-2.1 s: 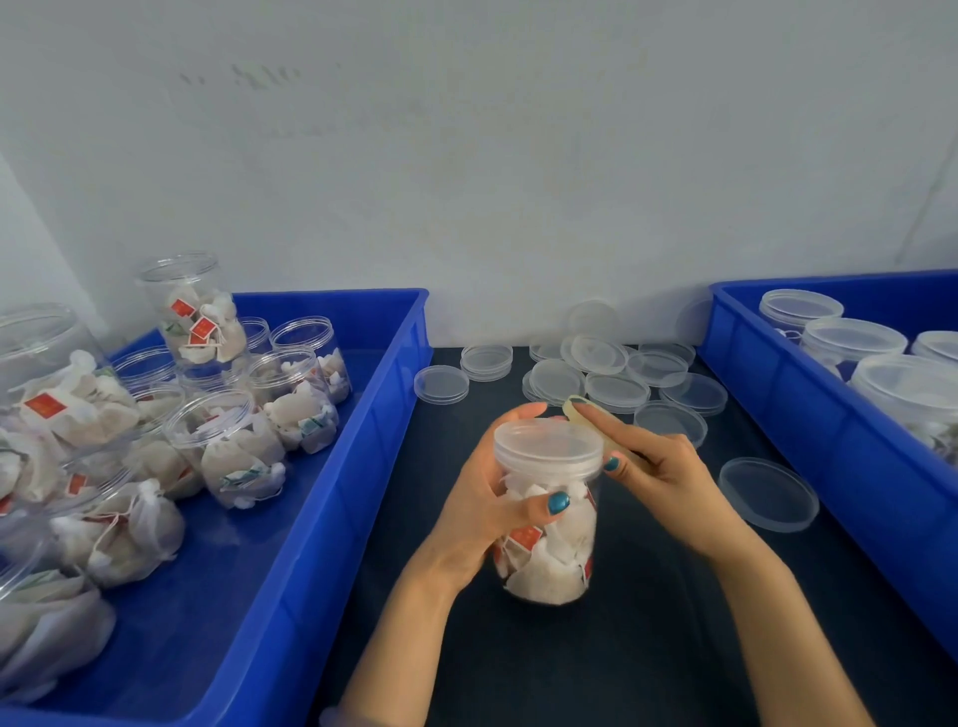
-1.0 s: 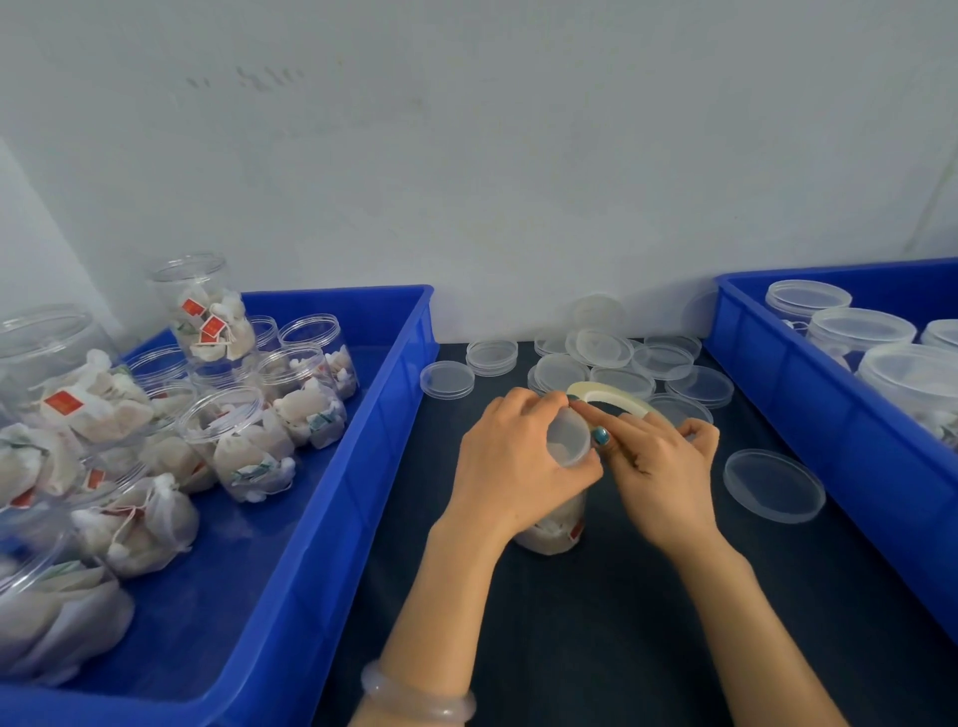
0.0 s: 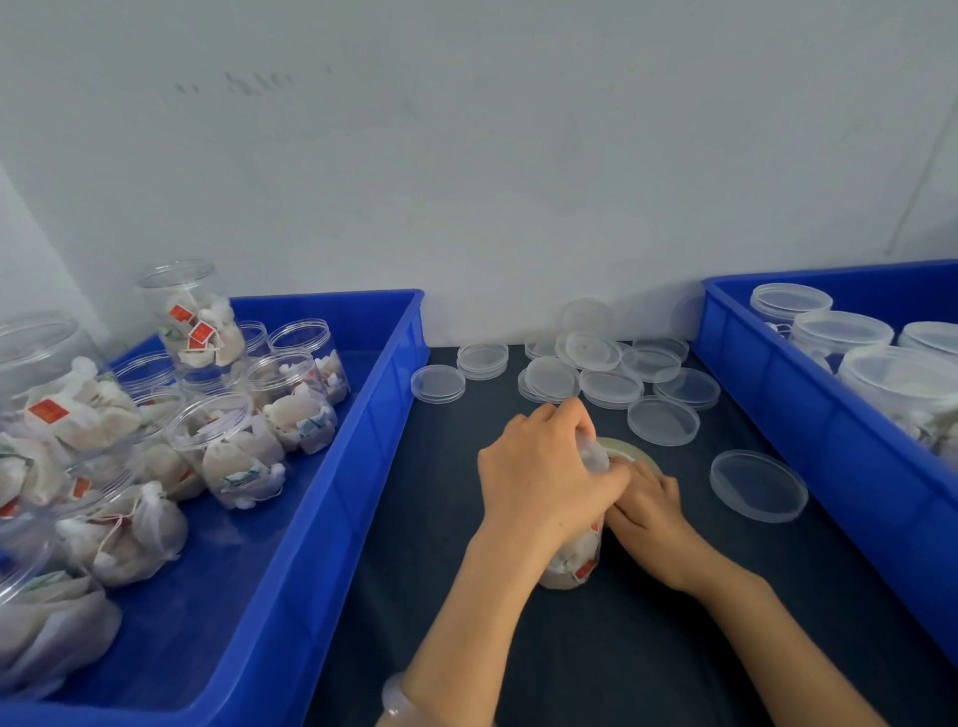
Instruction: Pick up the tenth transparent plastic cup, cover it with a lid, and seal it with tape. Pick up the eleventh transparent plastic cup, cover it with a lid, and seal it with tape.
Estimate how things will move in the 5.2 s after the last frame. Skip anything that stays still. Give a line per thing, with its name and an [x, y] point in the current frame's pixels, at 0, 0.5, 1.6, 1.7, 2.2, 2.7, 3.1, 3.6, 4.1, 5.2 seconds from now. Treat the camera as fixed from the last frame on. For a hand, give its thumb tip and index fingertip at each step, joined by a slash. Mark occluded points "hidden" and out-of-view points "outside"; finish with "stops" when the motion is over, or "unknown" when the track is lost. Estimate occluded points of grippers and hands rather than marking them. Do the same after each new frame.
clear lidded jar of tea bags: [572, 522] [556, 510] hidden hidden hidden hidden [925, 424] stops
roll of clear tape: [626, 469] [610, 482] stops
clear plastic jar of tea bags: [293, 402] [293, 402] [293, 402] [293, 402] [293, 402] [293, 402] [293, 402] [277, 382] [263, 365] [505, 454]
left hand: [620, 462]/[588, 438] [571, 435]/[573, 424] unknown
right hand: [600, 494]/[574, 491] [522, 544]/[550, 438] unknown

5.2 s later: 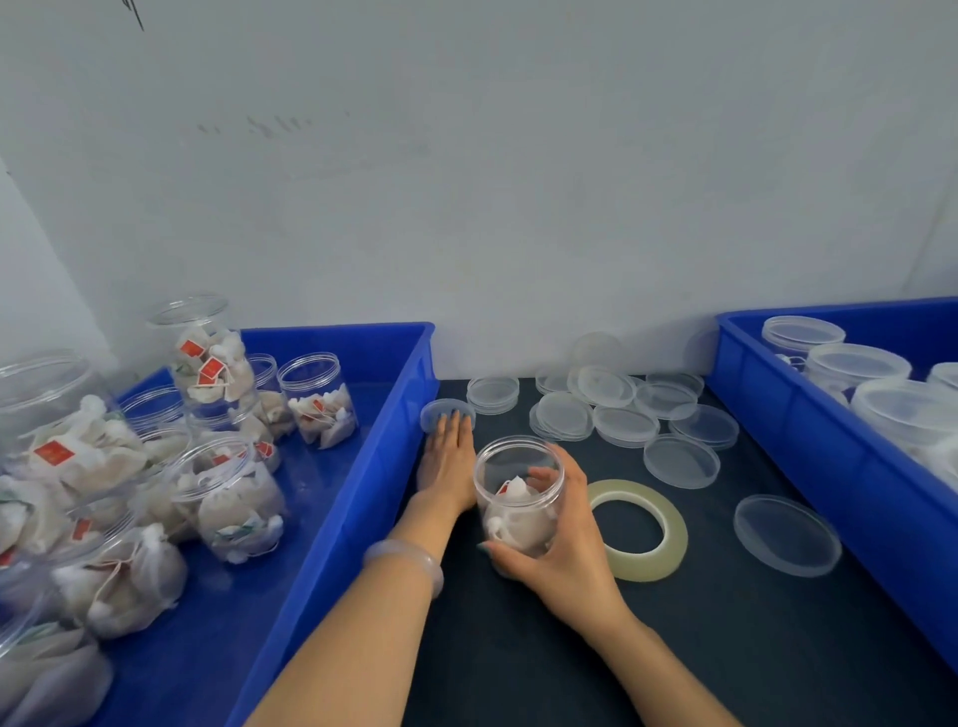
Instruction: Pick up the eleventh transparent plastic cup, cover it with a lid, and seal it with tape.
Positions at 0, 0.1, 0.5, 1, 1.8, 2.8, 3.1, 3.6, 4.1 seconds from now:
roll of clear tape: [630, 529] [630, 529] [630, 529] [630, 529] [630, 529] [630, 529] [625, 525] [614, 456] [613, 459]
clear plastic jar of tea bags: [519, 499] [519, 500] [518, 501] [529, 503] [533, 519] [531, 522] [526, 506] hidden hidden
round translucent plastic lid: [448, 415] [448, 414] [446, 458] [529, 464] [529, 453] [523, 469] [530, 464] [522, 473] [522, 473]
left hand: [476, 462]/[459, 411] [477, 459]/[459, 417] [488, 478]/[461, 439] [547, 465]/[555, 410] [561, 444]/[571, 428] [551, 474]/[555, 430] [571, 474]/[556, 422] [594, 474]/[585, 431] [594, 452]/[583, 449]
right hand: [481, 551]/[542, 443] [483, 553]/[541, 446] [490, 558]/[542, 453] [490, 557]/[534, 466] [500, 540]/[526, 465] [618, 512]/[608, 491] [627, 576]/[618, 544] [621, 491]/[616, 477] [601, 513]/[605, 484]

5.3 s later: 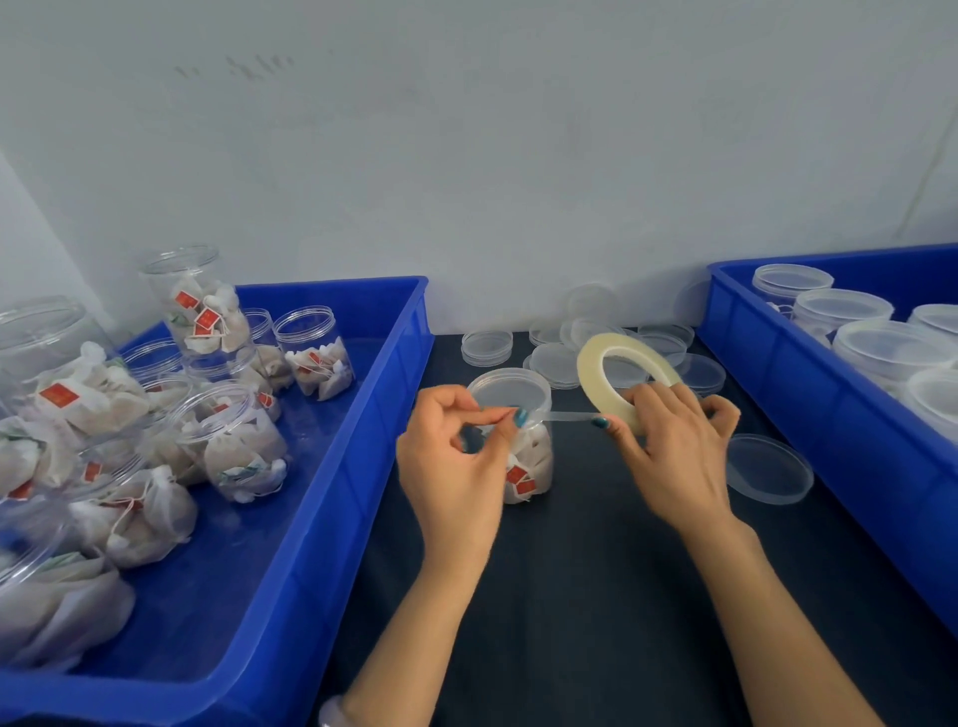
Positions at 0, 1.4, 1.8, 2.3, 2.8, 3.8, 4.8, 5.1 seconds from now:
roll of clear tape: [632, 384] [634, 378] [639, 378] [632, 380] [634, 385] [609, 431] [594, 428] [610, 409]
clear plastic jar of tea bags: [512, 439] [514, 421] [519, 425] [522, 430] [524, 450] [515, 477] [513, 448] [516, 453]
round translucent plastic lid: [509, 394] [510, 377] [515, 383] [516, 387] [527, 393] [533, 395] [519, 393] [520, 391]
left hand: [509, 412]/[476, 408] [500, 404]/[463, 374] [486, 380]/[496, 366] [508, 398]/[488, 375] [547, 440]/[517, 394] [518, 415]/[581, 440] [552, 455]/[506, 374] [536, 455]/[510, 389]
right hand: [600, 408]/[625, 419] [578, 402]/[623, 411] [590, 396]/[632, 407] [589, 398]/[630, 410] [586, 397]/[617, 405] [580, 420]/[554, 403] [586, 423]/[558, 388] [606, 409]/[600, 379]

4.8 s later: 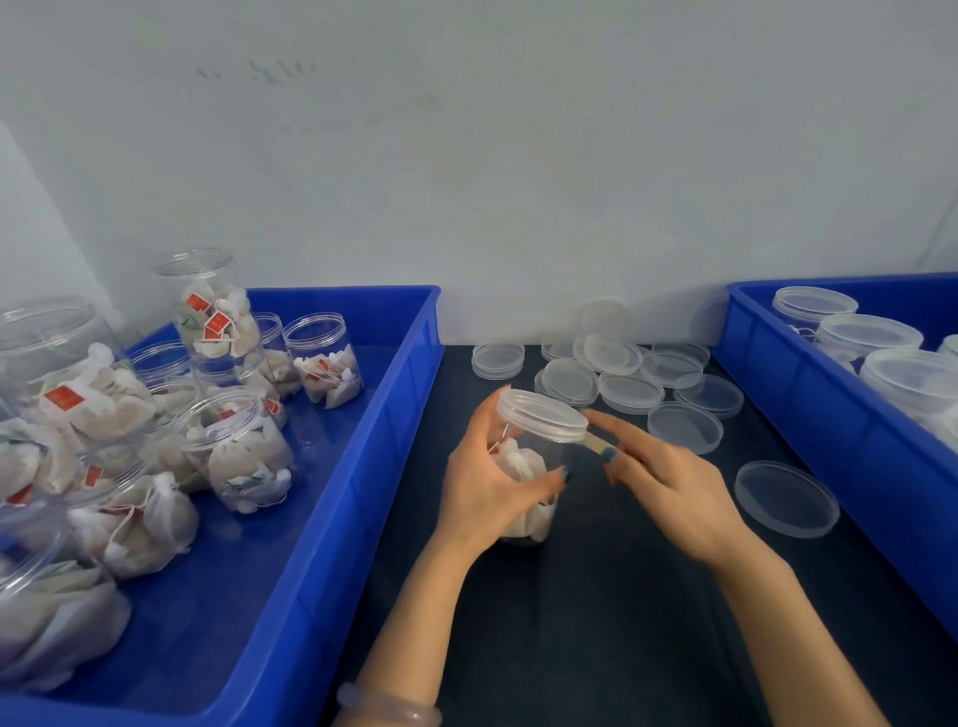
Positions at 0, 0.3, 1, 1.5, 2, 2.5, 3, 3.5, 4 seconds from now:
roll of clear tape: [617, 453] [634, 434] [654, 451] [641, 438] [630, 427] [620, 416] [641, 405] [643, 393] [617, 423]
clear plastic jar of tea bags: [528, 468] [532, 473] [536, 503] [553, 495] [569, 511] [562, 512] [560, 505] [562, 506] [560, 521]
round translucent plastic lid: [542, 414] [542, 412] [555, 424] [548, 439] [572, 453] [565, 451] [561, 446] [563, 447] [563, 457]
left hand: [570, 477]/[524, 391] [553, 476]/[527, 406] [533, 436]/[576, 427] [549, 485]/[539, 400] [643, 471]/[575, 421] [607, 457]/[582, 406] [601, 449]/[567, 402] [605, 454]/[574, 411] [609, 465]/[583, 453]
right hand: [606, 445]/[578, 408] [630, 432]/[620, 399] [612, 444]/[592, 396] [609, 453]/[577, 421] [614, 457]/[578, 427] [610, 434]/[591, 419] [613, 411]/[602, 399] [619, 393]/[606, 387] [610, 432]/[587, 398]

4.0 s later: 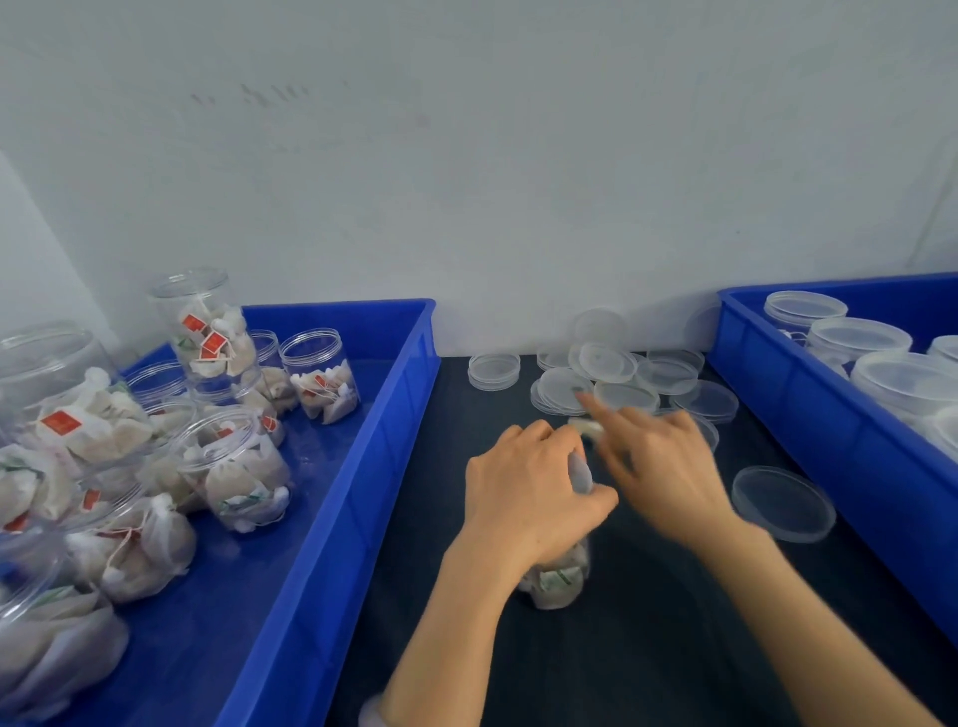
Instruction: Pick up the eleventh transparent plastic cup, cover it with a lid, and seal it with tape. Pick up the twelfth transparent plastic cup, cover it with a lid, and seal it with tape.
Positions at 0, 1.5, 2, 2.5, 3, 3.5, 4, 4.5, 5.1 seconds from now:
roll of clear tape: [611, 433] [619, 505] stops
clear plastic jar of tea bags: [237, 469] [237, 469] [237, 469] [237, 469] [231, 475] [232, 466] [245, 370] [508, 477] [530, 485]
left hand: [602, 477]/[577, 465] [530, 507]/[543, 507] [532, 510]/[544, 510] [540, 516]/[546, 501] [263, 490]/[226, 421] [247, 498]/[226, 448] [257, 409]/[265, 387] [533, 530]/[546, 494] [559, 413]/[569, 363]

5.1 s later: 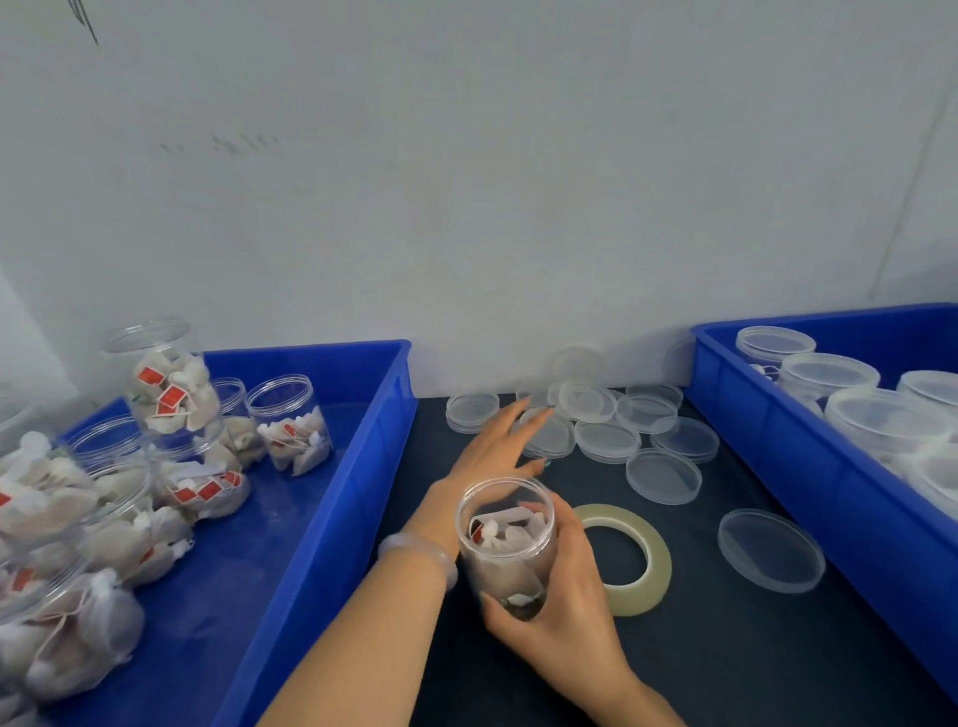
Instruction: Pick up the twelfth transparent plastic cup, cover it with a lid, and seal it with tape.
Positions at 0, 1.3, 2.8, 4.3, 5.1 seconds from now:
roll of clear tape: [614, 559] [614, 559] [614, 559] [614, 559] [616, 528]
clear plastic jar of tea bags: [509, 546] [506, 545] [517, 557] [521, 605] [507, 552]
round translucent plastic lid: [545, 430] [536, 436] [513, 508] [489, 520] [499, 500]
left hand: [539, 458]/[548, 406] [535, 465]/[514, 421] [552, 523]/[535, 483] [503, 519]/[515, 464] [556, 519]/[531, 464]
right hand: [474, 599]/[527, 490] [479, 599]/[526, 491] [483, 592]/[528, 497] [515, 592]/[488, 559] [630, 547]/[620, 535]

